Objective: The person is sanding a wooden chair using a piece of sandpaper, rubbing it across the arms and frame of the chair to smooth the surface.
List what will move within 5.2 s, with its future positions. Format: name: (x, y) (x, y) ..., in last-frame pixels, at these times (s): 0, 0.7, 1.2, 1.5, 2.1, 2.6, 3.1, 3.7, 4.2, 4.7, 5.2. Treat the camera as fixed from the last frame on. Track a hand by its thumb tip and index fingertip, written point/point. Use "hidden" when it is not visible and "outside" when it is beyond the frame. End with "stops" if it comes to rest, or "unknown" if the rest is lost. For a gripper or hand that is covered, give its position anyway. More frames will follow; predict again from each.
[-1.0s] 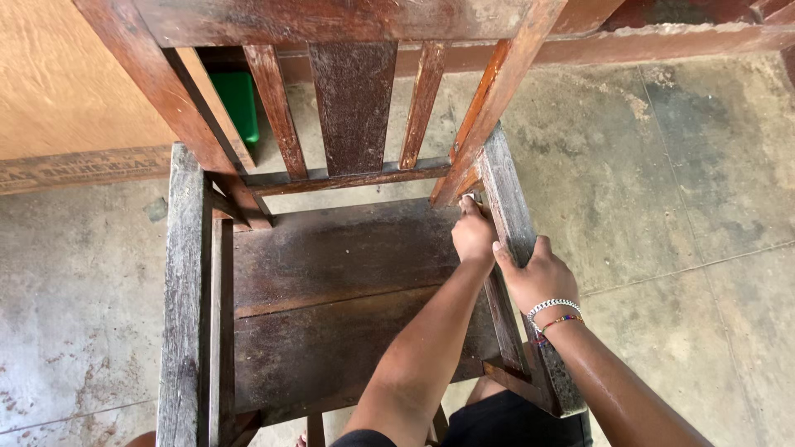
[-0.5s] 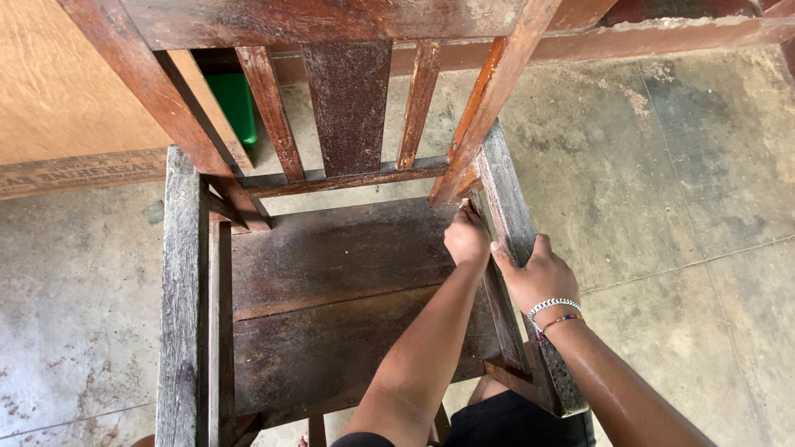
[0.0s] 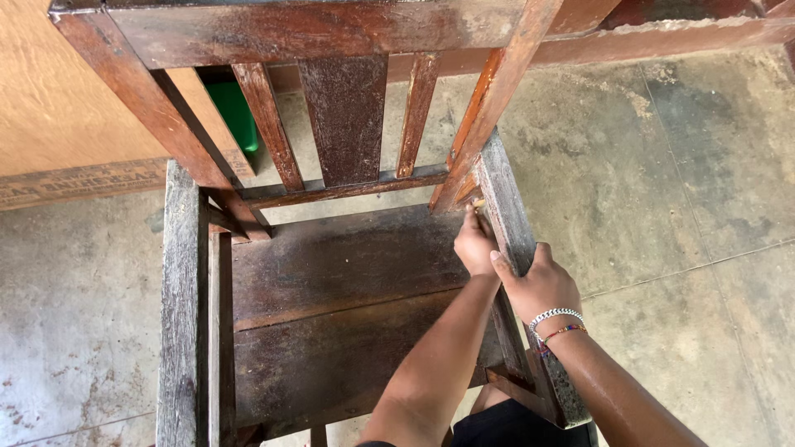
folded piece of sandpaper: (477, 205) (471, 207) (470, 212) (476, 222) (476, 235) (480, 269) (460, 224) (462, 272) (458, 240) (497, 347) (492, 333)
left hand: (475, 214)/(476, 209) (469, 218)/(470, 207) (464, 219)/(466, 208) (471, 226)/(472, 221) (472, 240)/(478, 238) (480, 265)/(482, 261) (460, 228)/(462, 222) (462, 263)/(472, 268) (455, 229)/(461, 229) (498, 339)/(498, 332) (490, 333)/(490, 322)
right hand: (493, 259)/(536, 258) (491, 257)/(534, 257) (491, 259)/(535, 257) (490, 257)/(534, 256) (494, 255)/(535, 256) (506, 247)/(534, 256) (507, 244)/(534, 253) (505, 244)/(532, 252) (506, 245)/(533, 250) (518, 248)/(547, 250) (522, 244)/(550, 245)

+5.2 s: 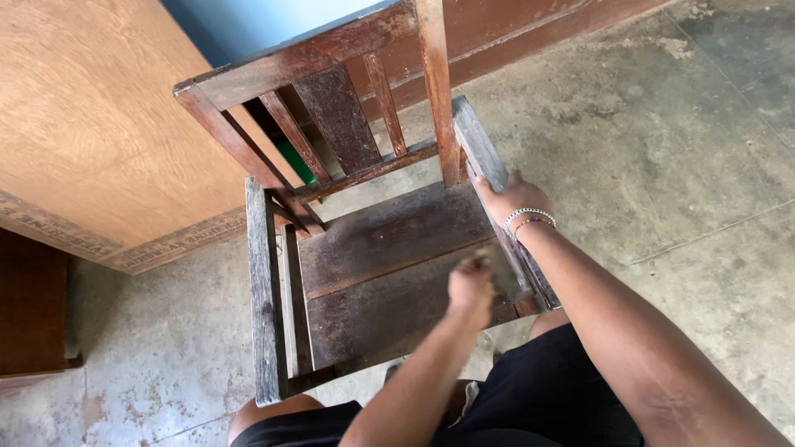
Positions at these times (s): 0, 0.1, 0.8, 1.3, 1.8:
folded piece of sandpaper: (492, 266) (455, 267) (441, 346) (455, 344) (465, 341)
left hand: (488, 265)/(490, 259) (446, 264)/(443, 257) (431, 352)/(426, 349) (417, 351)/(415, 347) (413, 353)/(411, 370)
right hand: (481, 180)/(515, 181) (483, 180)/(514, 189) (453, 360)/(457, 351) (459, 345)/(474, 344) (472, 334)/(468, 333)

